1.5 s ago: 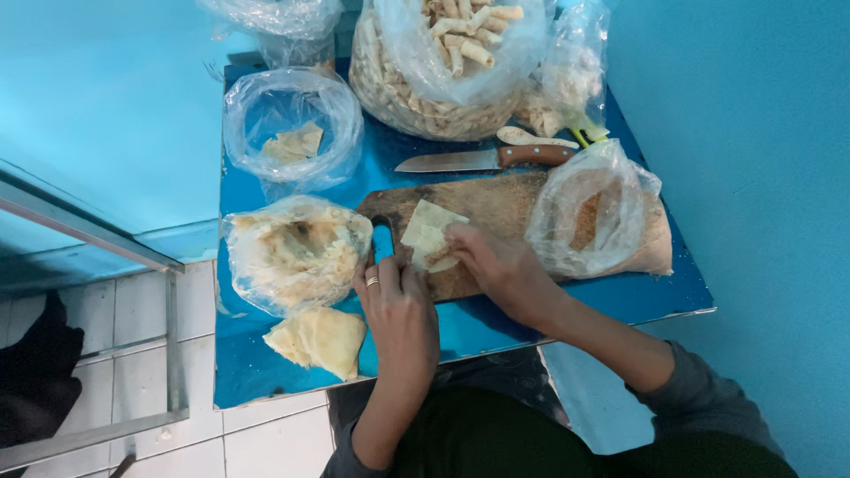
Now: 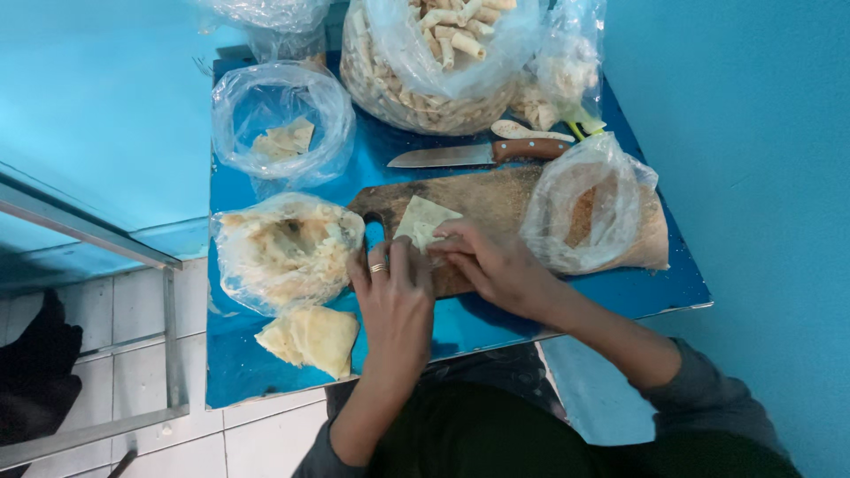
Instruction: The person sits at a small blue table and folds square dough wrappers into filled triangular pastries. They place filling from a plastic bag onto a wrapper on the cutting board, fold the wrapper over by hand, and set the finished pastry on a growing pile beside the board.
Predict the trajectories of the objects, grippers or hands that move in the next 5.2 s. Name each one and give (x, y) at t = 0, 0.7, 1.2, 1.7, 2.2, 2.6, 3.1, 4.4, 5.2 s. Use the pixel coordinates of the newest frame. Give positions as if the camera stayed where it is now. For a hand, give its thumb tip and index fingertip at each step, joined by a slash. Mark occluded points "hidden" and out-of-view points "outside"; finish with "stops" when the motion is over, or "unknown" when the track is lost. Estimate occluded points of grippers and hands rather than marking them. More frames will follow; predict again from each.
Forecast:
pale dough wrapper (first rolled pastry): (428, 248) (424, 237) (418, 240) (423, 237) (418, 237) (420, 232) (418, 234) (441, 152) hidden
left hand: (419, 278)/(414, 255) (416, 244)/(409, 238) (412, 248)/(410, 239) (405, 252)/(407, 237) (414, 249)/(411, 237) (414, 236)/(408, 227) (403, 236)/(403, 216) (413, 272)/(410, 251) (418, 238)/(418, 236)
right hand: (451, 262)/(443, 231) (431, 238)/(434, 209) (431, 248)/(435, 227) (429, 237)/(435, 221) (426, 234)/(433, 215) (430, 234)/(435, 222) (425, 230)/(427, 215) (451, 168)/(452, 120) (560, 163)/(554, 120)

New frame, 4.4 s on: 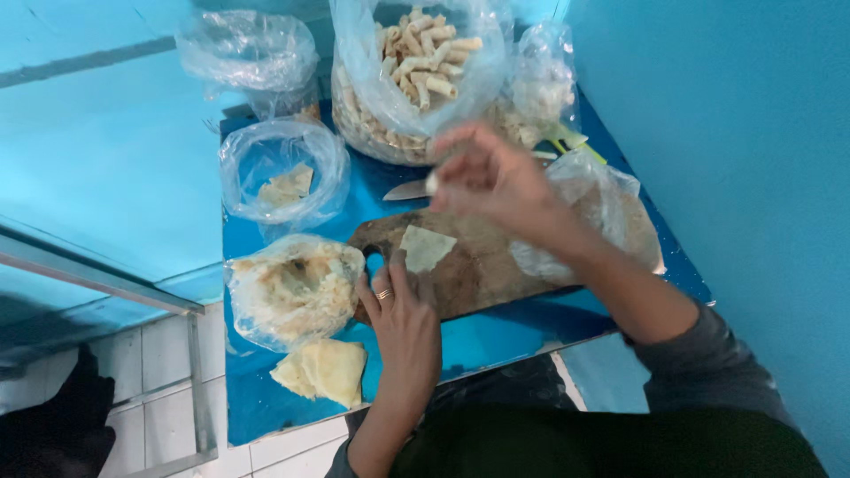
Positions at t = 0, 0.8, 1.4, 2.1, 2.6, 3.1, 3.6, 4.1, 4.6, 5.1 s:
pale dough wrapper (second rolled pastry): (425, 247) (425, 247) (425, 247) (425, 247) (417, 239) (421, 237) (418, 237) (414, 234) stops
left hand: (422, 298)/(417, 278) (424, 264)/(423, 263) (380, 268)/(372, 264) (389, 254)/(384, 249) (394, 253)/(388, 249) (402, 255)/(396, 246) (402, 243)/(400, 222) (403, 242)/(393, 230) (403, 243)/(397, 239) (394, 246)/(391, 232)
right hand: (445, 197)/(441, 153) (550, 180)/(538, 141) (555, 253)/(553, 218) (469, 220)/(481, 187) (436, 261)/(419, 244) (446, 230)/(446, 199) (431, 235)/(433, 200) (422, 239)/(425, 175) (426, 238)/(420, 172) (423, 253)/(399, 196)

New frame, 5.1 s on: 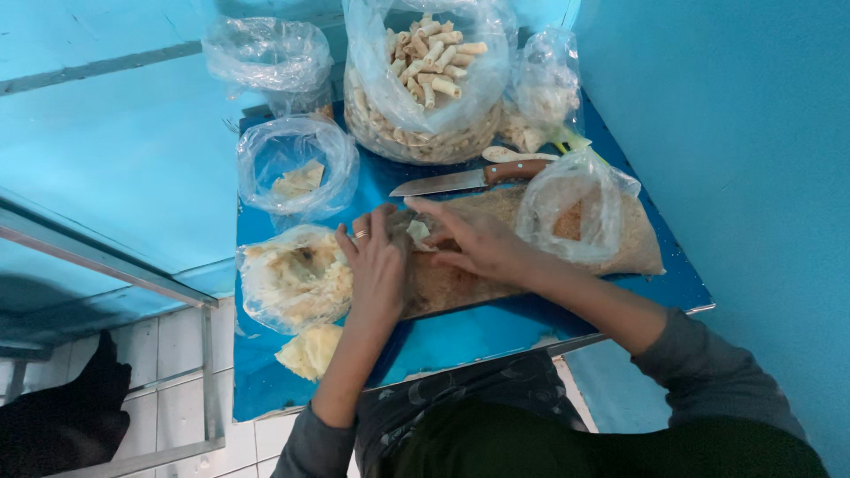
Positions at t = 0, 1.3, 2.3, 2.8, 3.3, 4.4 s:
pale dough wrapper (second rolled pastry): (420, 235) (416, 232) (415, 229) (413, 230) (415, 224) (437, 290)
left hand: (404, 250)/(402, 236) (407, 238)/(403, 233) (411, 247)/(406, 233) (396, 236)/(395, 207) (313, 294)/(262, 260) (423, 313)/(416, 297)
right hand: (432, 258)/(410, 201) (418, 234)/(419, 210) (421, 237)/(428, 214) (419, 230)/(415, 211) (407, 200)/(409, 183) (446, 302)/(426, 258)

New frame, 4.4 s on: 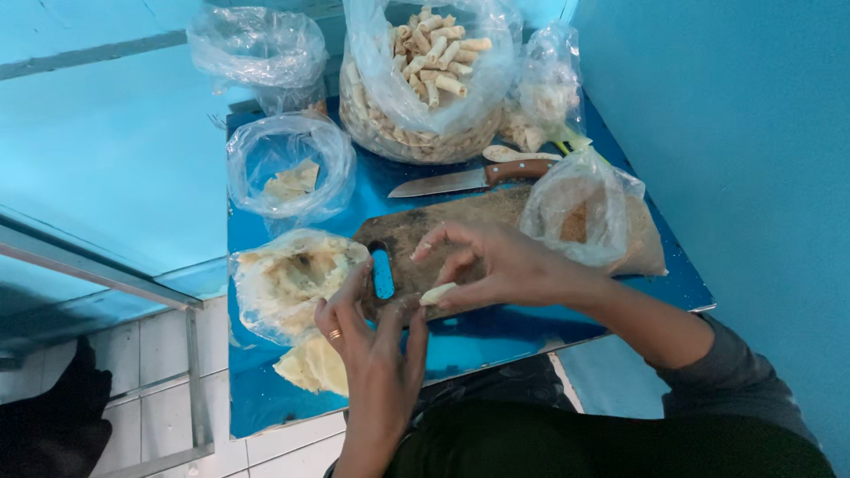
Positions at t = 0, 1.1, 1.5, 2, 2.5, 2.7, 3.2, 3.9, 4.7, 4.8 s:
pale dough wrapper (second rolled pastry): (437, 295) (441, 304) (461, 267) hidden hidden hidden hidden hidden hidden hidden
stack of dough wrappers: (319, 364) (319, 364) (319, 364) (319, 364) (319, 364) (322, 355) (401, 305) (428, 288) (434, 301) (419, 305)
thin translucent dough wrapper: hidden hidden hidden hidden hidden hidden hidden hidden (446, 288) (464, 270)
left hand: (421, 317)/(413, 300) (435, 322)/(438, 318) (425, 334)/(431, 316) (320, 387)/(304, 363) (263, 381)/(250, 369) (282, 371)/(267, 359) (331, 370)/(319, 348) (383, 300)/(413, 278) (422, 314)/(409, 276) (404, 322)/(390, 283)
right hand: (444, 305)/(422, 259) (461, 315)/(453, 214) (465, 279)/(456, 201) (444, 51)/outside (376, 380)/(348, 353) (350, 394)/(316, 368) (420, 304)/(403, 271) (452, 327)/(454, 283) (457, 295)/(463, 266) (482, 260)/(494, 231)

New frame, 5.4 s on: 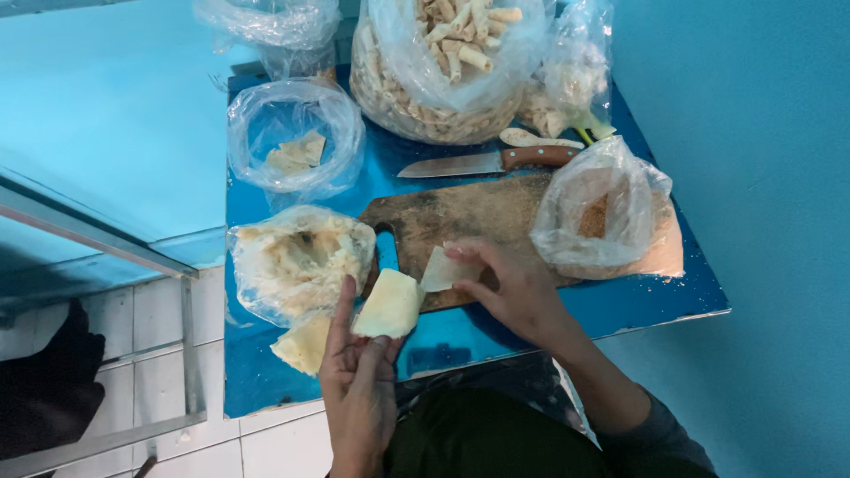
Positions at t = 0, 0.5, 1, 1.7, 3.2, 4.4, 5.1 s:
stack of dough wrappers: (390, 304) (394, 307) (418, 304) (421, 308) (423, 321) (422, 321) (393, 338)
thin pale dough wrapper: hidden hidden hidden hidden hidden (424, 312) (470, 325)
left hand: (382, 341)/(344, 283) (392, 333)/(353, 284) (416, 327)/(382, 282) (414, 335)/(386, 285) (400, 335)/(368, 285) (431, 345)/(381, 286) (381, 358)/(344, 293)
right hand: (459, 288)/(458, 250) (435, 333)/(435, 302) (444, 321)/(449, 286) (440, 340)/(445, 311) (441, 334)/(449, 297) (451, 339)/(463, 303) (485, 306)/(486, 277)

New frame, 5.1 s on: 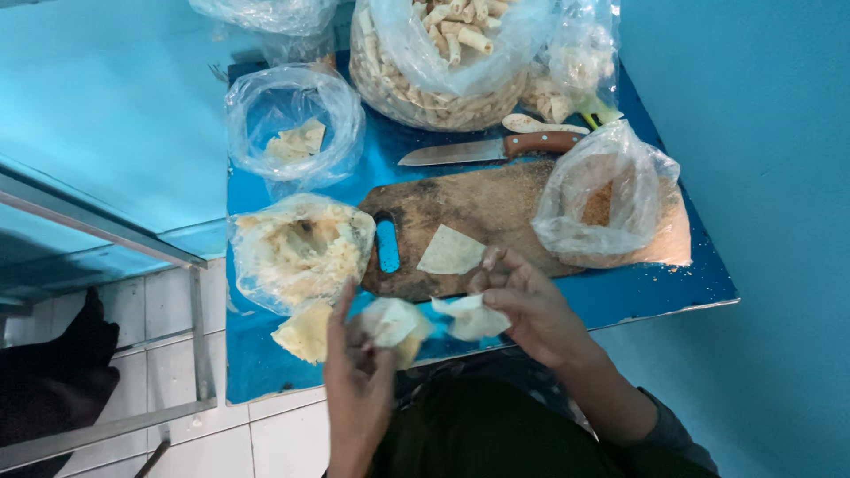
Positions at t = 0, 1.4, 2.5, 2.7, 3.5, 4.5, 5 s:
stack of dough wrappers: (394, 328) (385, 320) (376, 325) stops
thin translucent dough wrapper: (450, 251) (450, 251) (450, 251) (450, 251) (450, 251) (451, 188) (438, 217)
thin pale dough wrapper: (471, 316) (446, 210) (440, 198) (438, 184) (436, 192) (440, 206) (440, 206)
left hand: (383, 349)/(346, 283) (397, 327)/(378, 290) (422, 208)/(420, 192) (419, 207)/(415, 184) (420, 212)/(410, 195) (406, 243)/(408, 227) (434, 259)/(434, 221)
right hand: (487, 297)/(488, 267) (453, 192)/(450, 183) (460, 187)/(439, 152) (456, 175)/(438, 148) (454, 184)/(440, 163) (474, 191)/(479, 154) (476, 249)/(471, 215)

